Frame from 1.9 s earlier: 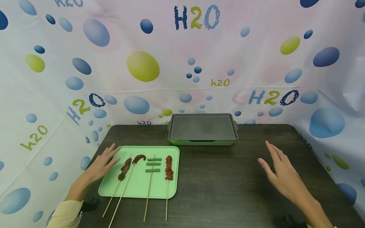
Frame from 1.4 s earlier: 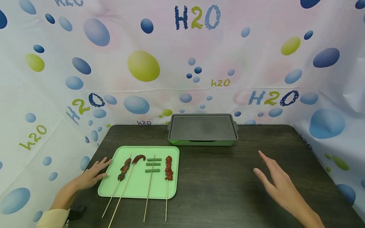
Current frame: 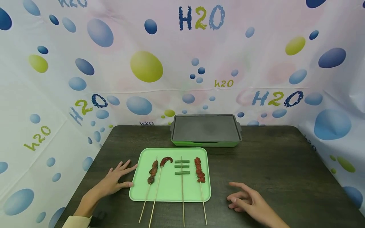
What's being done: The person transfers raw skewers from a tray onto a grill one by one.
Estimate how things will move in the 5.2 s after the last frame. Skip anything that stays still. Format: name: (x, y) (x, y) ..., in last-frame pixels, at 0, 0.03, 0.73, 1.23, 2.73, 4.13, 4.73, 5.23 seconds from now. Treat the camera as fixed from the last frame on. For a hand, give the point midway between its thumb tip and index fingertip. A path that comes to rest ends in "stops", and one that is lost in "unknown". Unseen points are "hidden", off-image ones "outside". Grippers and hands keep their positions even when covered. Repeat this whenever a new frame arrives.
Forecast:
light green tray: (171, 174) (172, 174) (195, 174) (204, 173) stops
red meat skewer: (201, 186) (201, 186) (201, 186) (201, 186) (230, 180) (203, 156) (190, 143) (186, 136)
left hand: (135, 175) (136, 175) (157, 175) (166, 173) (168, 165) unknown
right hand: (231, 191) (230, 192) (228, 200) (235, 201) (231, 196) (202, 169) (189, 155) (185, 146)

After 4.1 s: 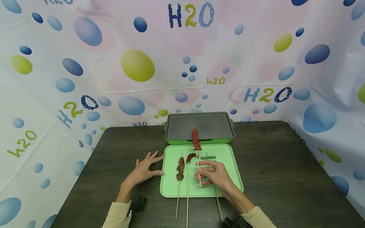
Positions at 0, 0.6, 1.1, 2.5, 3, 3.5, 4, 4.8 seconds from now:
red meat skewer: (197, 154) (184, 142) (180, 135) (177, 134) stops
right hand: (197, 167) (183, 154) (179, 145) (187, 145) (207, 157) (220, 175) (226, 195) (216, 199)

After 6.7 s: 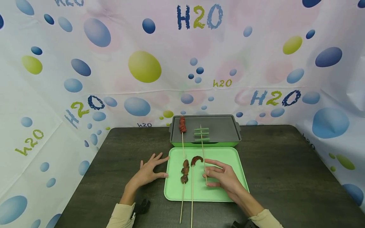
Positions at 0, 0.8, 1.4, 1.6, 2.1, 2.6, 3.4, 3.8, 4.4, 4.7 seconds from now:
green bean skewer: (203, 153) (197, 135) stops
right hand: (205, 166) (198, 148) (197, 147) (196, 146) (199, 146) (201, 154) (204, 188) (196, 198) (190, 201) (191, 199)

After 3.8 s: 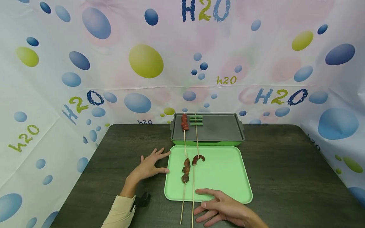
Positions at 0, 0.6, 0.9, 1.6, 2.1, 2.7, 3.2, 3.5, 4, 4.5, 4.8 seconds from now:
octopus tentacle skewer: (193, 191) (194, 191) (195, 191) (206, 186) (215, 176) (215, 149) (212, 142) (213, 138) stops
right hand: (198, 199) (191, 202) (192, 200) (204, 195) (214, 183) (214, 158) (213, 150) (214, 144) (215, 143) (215, 145) (217, 145)

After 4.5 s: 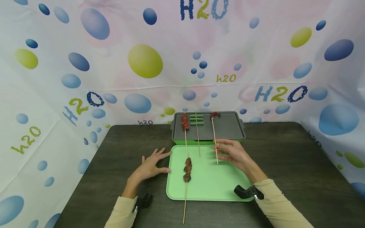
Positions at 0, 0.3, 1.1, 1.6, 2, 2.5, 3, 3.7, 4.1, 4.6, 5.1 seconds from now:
brown meat skewer: (187, 186) (187, 186) (187, 186) (187, 186) (187, 186) (186, 184) (191, 180) (203, 162) (220, 150) (232, 137) (232, 132)
right hand: (216, 144) (218, 144) (232, 174) (212, 196) (192, 199) (185, 197) (188, 193) (203, 177) (222, 163) (232, 150) (233, 143)

